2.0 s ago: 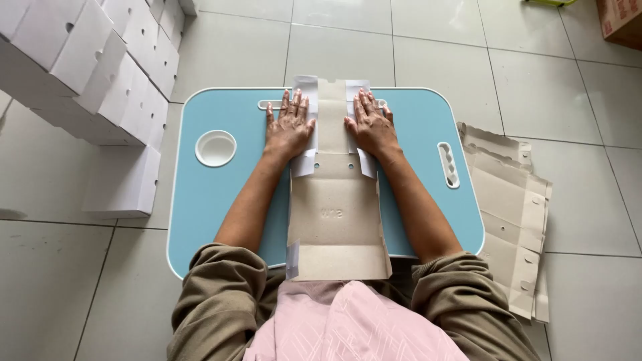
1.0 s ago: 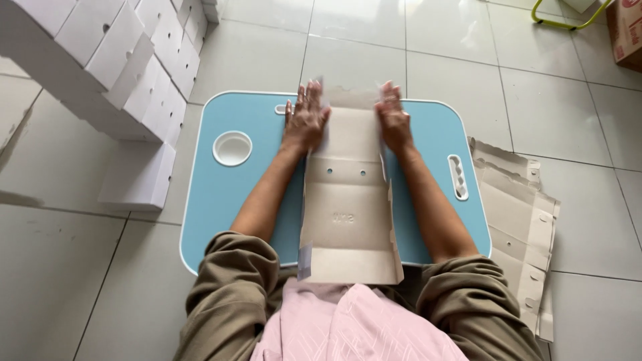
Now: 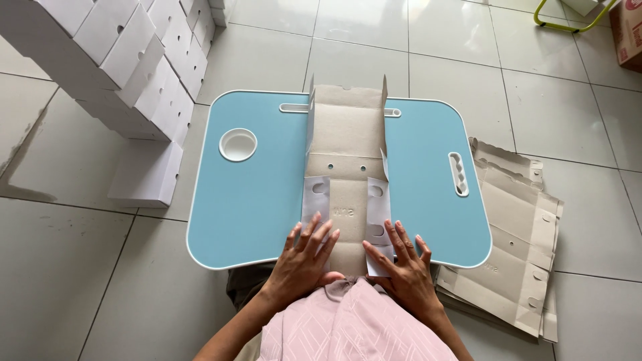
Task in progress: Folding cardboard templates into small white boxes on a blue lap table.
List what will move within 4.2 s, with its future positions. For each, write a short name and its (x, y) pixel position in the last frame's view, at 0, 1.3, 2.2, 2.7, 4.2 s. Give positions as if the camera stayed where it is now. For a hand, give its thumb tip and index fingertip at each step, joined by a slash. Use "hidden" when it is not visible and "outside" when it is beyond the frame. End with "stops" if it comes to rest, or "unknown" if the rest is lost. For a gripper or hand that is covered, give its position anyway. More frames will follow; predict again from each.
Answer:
white cardboard folding box: (347, 180) (346, 179) (341, 172) (338, 167) (332, 164)
left hand: (346, 279)/(336, 232) (302, 227)/(300, 216) (372, 247)/(358, 237) (376, 235)/(382, 234) (370, 232)/(380, 227)
right hand: (365, 273)/(365, 244) (393, 236)/(396, 232) (382, 226)/(383, 210) (387, 229)/(384, 209) (386, 224)/(390, 219)

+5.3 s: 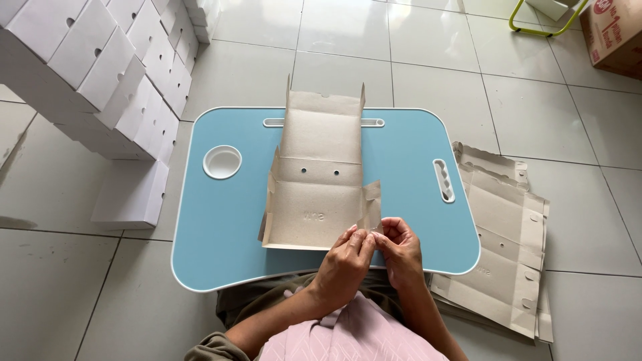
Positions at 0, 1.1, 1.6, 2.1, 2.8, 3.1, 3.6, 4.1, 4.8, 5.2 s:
white cardboard folding box: (320, 175) (320, 174) (328, 175) (330, 175) (337, 177) (338, 174) (338, 171) (340, 166) (348, 147) (345, 146)
left hand: (359, 245)/(373, 235) (356, 250)/(377, 230) (299, 215)/(310, 198) (305, 227)/(306, 216) (310, 243)/(304, 223) (312, 239)/(305, 218) (317, 237)/(304, 213) (324, 229)/(309, 201) (335, 188)/(321, 161) (312, 191)/(304, 180)
right hand: (374, 234)/(381, 224) (377, 234)/(368, 230) (392, 230)/(389, 216) (390, 226)/(387, 213) (321, 253)/(311, 237) (331, 249)/(325, 224) (330, 247)/(322, 232) (331, 237)/(324, 225) (345, 197)/(344, 185) (331, 205)/(329, 191)

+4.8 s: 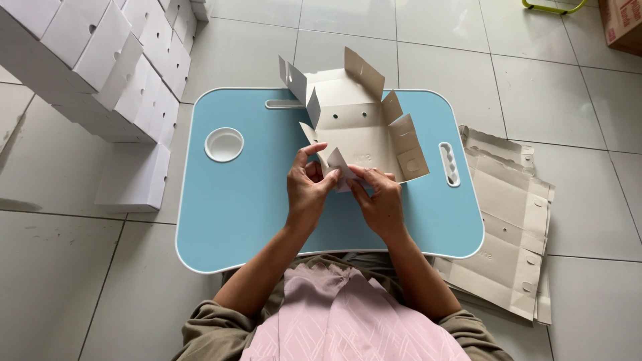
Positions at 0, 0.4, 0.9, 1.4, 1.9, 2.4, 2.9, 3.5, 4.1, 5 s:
white cardboard folding box: (352, 128) (349, 128) (339, 143) (339, 143) (339, 143) (332, 135) (339, 133) stops
left hand: (338, 171)/(324, 144) (315, 174)/(307, 163) (311, 186)/(303, 187) (299, 187)/(303, 183) (368, 113)/(355, 117) (370, 115)/(373, 118) (377, 138)/(384, 127) (378, 138)/(382, 130) (389, 139)/(384, 131) (289, 129)/(284, 126)
right hand: (349, 180)/(348, 168) (335, 188)/(332, 175) (312, 209)/(307, 199) (401, 145)/(397, 146) (386, 142)/(388, 161) (389, 138)/(387, 155) (393, 136)/(395, 144) (390, 137)/(393, 142) (392, 132)/(391, 144) (389, 128)/(392, 119)

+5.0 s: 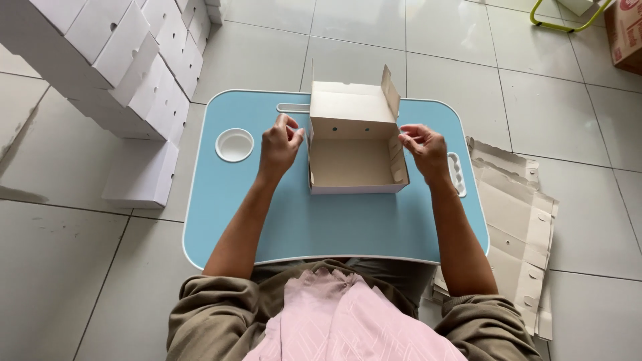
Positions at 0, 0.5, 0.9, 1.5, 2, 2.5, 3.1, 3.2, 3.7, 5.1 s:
white cardboard folding box: (352, 138) (358, 135) (362, 134) (364, 131) (356, 134) (348, 141) (344, 143) (343, 142) (343, 138) (330, 122)
left hand: (299, 132)/(295, 129) (312, 137)/(303, 127) (315, 140)/(310, 128) (320, 134)/(307, 127) (320, 134)/(309, 135) (304, 152)/(300, 123) (307, 126)/(309, 114) (304, 121)/(309, 116) (307, 129)/(312, 118) (362, 114)/(383, 102)
right hand: (399, 137)/(402, 128) (317, 130)/(316, 127) (336, 147)/(327, 137) (330, 145)/(326, 133) (314, 161)/(316, 155) (415, 114)/(414, 102) (401, 115)/(384, 113) (392, 119)/(383, 115) (386, 131)/(403, 110) (382, 135)/(388, 120)

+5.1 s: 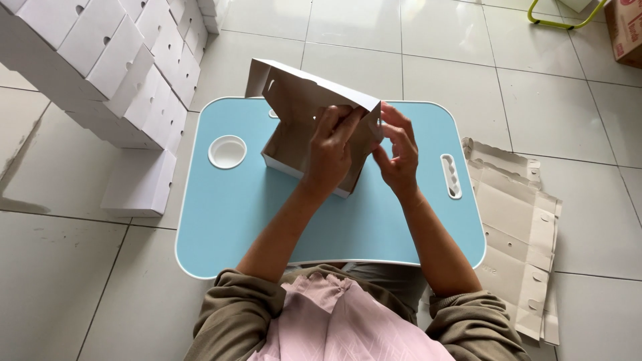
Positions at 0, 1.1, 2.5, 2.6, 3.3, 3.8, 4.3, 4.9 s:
white cardboard folding box: (316, 128) (310, 135) (354, 149) (352, 149) (342, 143) (350, 136) (359, 135) (357, 136)
left hand: (347, 120)/(367, 107) (356, 138)/(357, 137) (335, 140)/(301, 107) (333, 140)/(299, 108) (319, 138)/(309, 127) (304, 127)/(303, 126) (307, 130)/(308, 124) (310, 130)/(307, 125)
right hand: (369, 140)/(375, 125) (372, 140)/(373, 132) (324, 172)/(338, 145) (313, 169)/(328, 135) (334, 107)/(332, 104) (321, 129)/(315, 126) (326, 129)/(325, 126) (322, 132)/(320, 129)

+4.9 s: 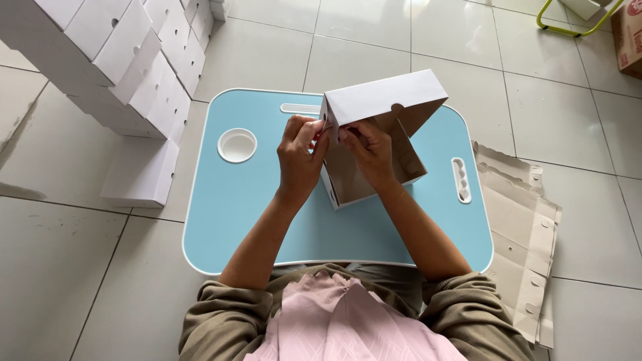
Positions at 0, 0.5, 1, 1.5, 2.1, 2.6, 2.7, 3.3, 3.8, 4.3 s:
white cardboard folding box: (377, 137) (381, 138) (367, 142) (363, 144) (362, 140) (364, 159) (363, 165) (360, 170) (359, 171) (331, 165)
left hand: (330, 129)/(328, 123) (335, 133)/(337, 129) (317, 129)/(311, 131) (313, 123)/(305, 111) (303, 123)/(306, 122) (304, 135)/(319, 121) (306, 144)/(322, 127) (293, 142)/(309, 114) (352, 176)/(345, 149) (303, 171)/(274, 138)
right hand: (341, 131)/(339, 128) (340, 130)/(341, 113) (376, 144)/(371, 132) (395, 150)/(398, 139) (412, 137)/(406, 132) (403, 153)/(403, 139) (397, 166)/(402, 137) (428, 154)/(418, 121) (380, 176)/(394, 146) (369, 168)/(376, 144)

